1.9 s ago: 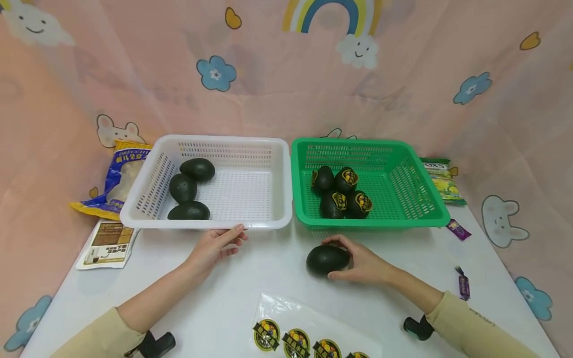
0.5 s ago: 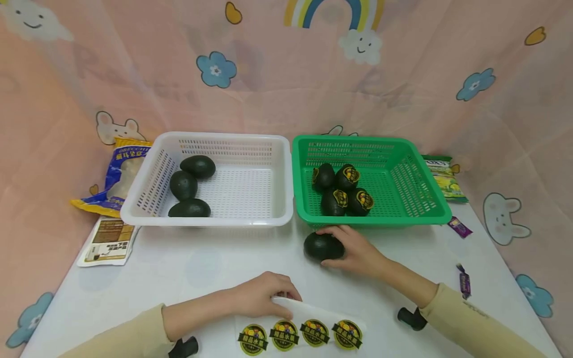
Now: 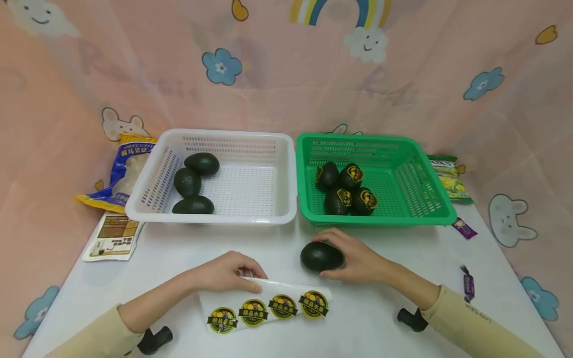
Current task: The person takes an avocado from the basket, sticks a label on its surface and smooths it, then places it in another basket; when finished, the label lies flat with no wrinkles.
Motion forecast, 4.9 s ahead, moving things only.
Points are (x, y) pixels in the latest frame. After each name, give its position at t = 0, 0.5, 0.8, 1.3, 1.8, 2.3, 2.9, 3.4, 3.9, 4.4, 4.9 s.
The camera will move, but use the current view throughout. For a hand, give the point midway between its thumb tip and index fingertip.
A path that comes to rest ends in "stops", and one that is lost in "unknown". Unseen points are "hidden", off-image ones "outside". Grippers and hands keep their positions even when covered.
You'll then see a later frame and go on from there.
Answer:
dark green avocado: (321, 257) (320, 255) (320, 255) (320, 255) (322, 256) (320, 256) (322, 257) (335, 197) (321, 192) stops
glossy white sticker backing sheet: (266, 305) (260, 290) (256, 291) (252, 303) stops
round yellow and black sticker: (313, 304) (308, 283) (303, 283) (309, 267) (321, 255) (319, 257) (321, 255) (334, 196) (313, 196) hidden hidden
round yellow and black sticker: (283, 307) (277, 289) (274, 291) (268, 308) stops
round yellow and black sticker: (253, 312) (249, 296) (245, 297) (239, 313) stops
round yellow and black sticker: (222, 319) (219, 306) (214, 306) (208, 320) stops
left hand: (265, 289) (257, 275) (255, 276) (300, 266) (311, 256) (320, 257) (328, 260) (344, 202) (308, 245) (247, 225) (247, 228)
right hand: (318, 259) (316, 278) (314, 275) (317, 257) (336, 255) (328, 254) (343, 229) (347, 226) (330, 237) (246, 174) (198, 194)

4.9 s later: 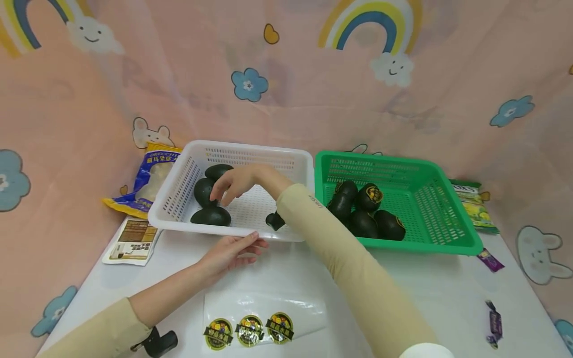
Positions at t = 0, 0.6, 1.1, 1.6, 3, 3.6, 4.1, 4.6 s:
dark green avocado: (211, 217) (223, 216) (283, 187) (344, 276) (337, 265) stops
glossy white sticker backing sheet: (264, 318) (264, 318) (264, 318) (264, 318) (275, 309) (279, 316) stops
round yellow and black sticker: (280, 327) (280, 327) (280, 327) (280, 327) (287, 315) (312, 296) (327, 277) (334, 266)
round yellow and black sticker: (250, 330) (250, 330) (250, 330) (250, 330) (262, 308) (260, 327) (260, 321) (260, 321)
round yellow and black sticker: (218, 333) (218, 333) (218, 333) (218, 333) hidden (231, 320) stops
left hand: (263, 240) (263, 241) (264, 241) (263, 241) (284, 315) (297, 312) (320, 282) (323, 273)
right hand: (217, 204) (223, 218) (282, 189) (343, 276) (322, 297) (323, 291) (341, 275) (352, 269)

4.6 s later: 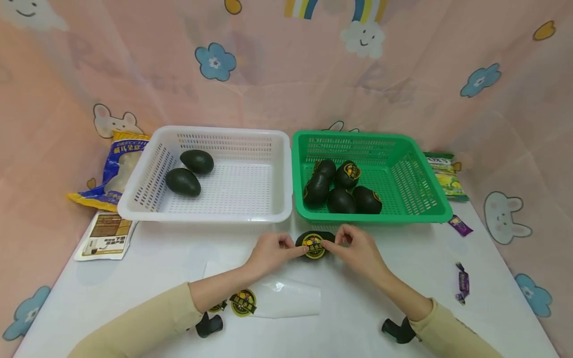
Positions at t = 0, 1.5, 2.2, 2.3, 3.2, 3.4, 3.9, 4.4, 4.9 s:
dark green avocado: (315, 245) (325, 205) stops
dark green avocado: (197, 161) (197, 161) (197, 161) (197, 161) (195, 177) (196, 180) (222, 181) (321, 228) (328, 259)
round yellow and black sticker: (313, 246) (316, 209) stops
left hand: (303, 253) (338, 219) (241, 225) (241, 226) (240, 232) (240, 232) (240, 228) (242, 224) (250, 266)
right hand: (330, 247) (341, 225) (247, 188) (230, 167) (195, 168) (191, 170) (219, 180) (314, 229) (325, 261)

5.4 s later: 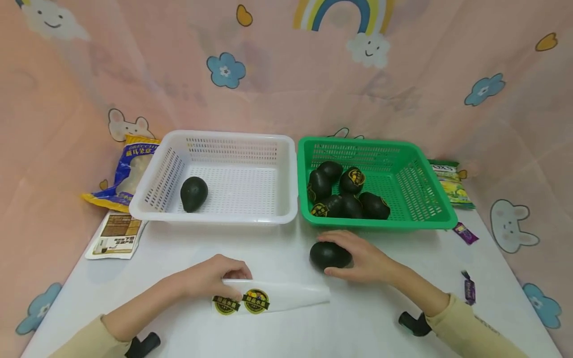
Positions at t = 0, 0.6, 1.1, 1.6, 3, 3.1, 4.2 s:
dark green avocado: (330, 256) (333, 253) (333, 253) (333, 253) (340, 261) (345, 234) (376, 184)
glossy white sticker backing sheet: (270, 295) (286, 293) (285, 293) (290, 292) stops
round yellow and black sticker: (256, 300) (284, 294) (287, 291) (315, 266) (335, 257) (341, 231) hidden
round yellow and black sticker: (227, 302) (250, 296) (247, 294) stops
left hand: (248, 293) (273, 283) (270, 283) (307, 269) (342, 258) (348, 237) (237, 227)
right hand: (321, 259) (293, 287) (297, 282) (321, 256) (349, 227) (351, 228) (263, 199)

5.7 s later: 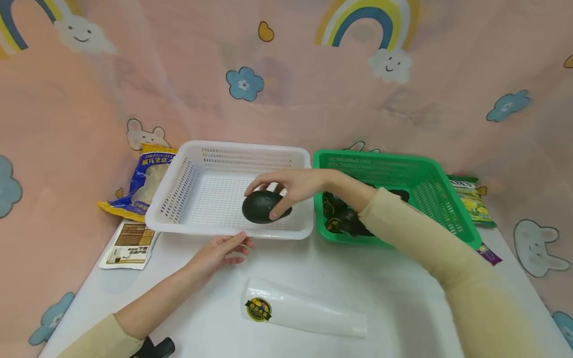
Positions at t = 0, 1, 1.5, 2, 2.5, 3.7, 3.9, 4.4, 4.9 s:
dark green avocado: (266, 207) (351, 282) (349, 274) (352, 274) (352, 274) (349, 274) (351, 273) (350, 274) (354, 276)
glossy white sticker backing sheet: (304, 309) (304, 309) (305, 308) (318, 307) (330, 323) (341, 314) stops
round yellow and black sticker: (259, 309) (259, 309) (259, 305) (286, 294) (298, 303) (345, 272) stops
left hand: (251, 242) (260, 252) (267, 299) (281, 305) (290, 317) (337, 273) (338, 271) (346, 275) (353, 278)
right hand: (259, 208) (343, 281) (342, 274) (315, 295) (313, 295) (360, 273) (358, 270) (354, 270) (366, 245)

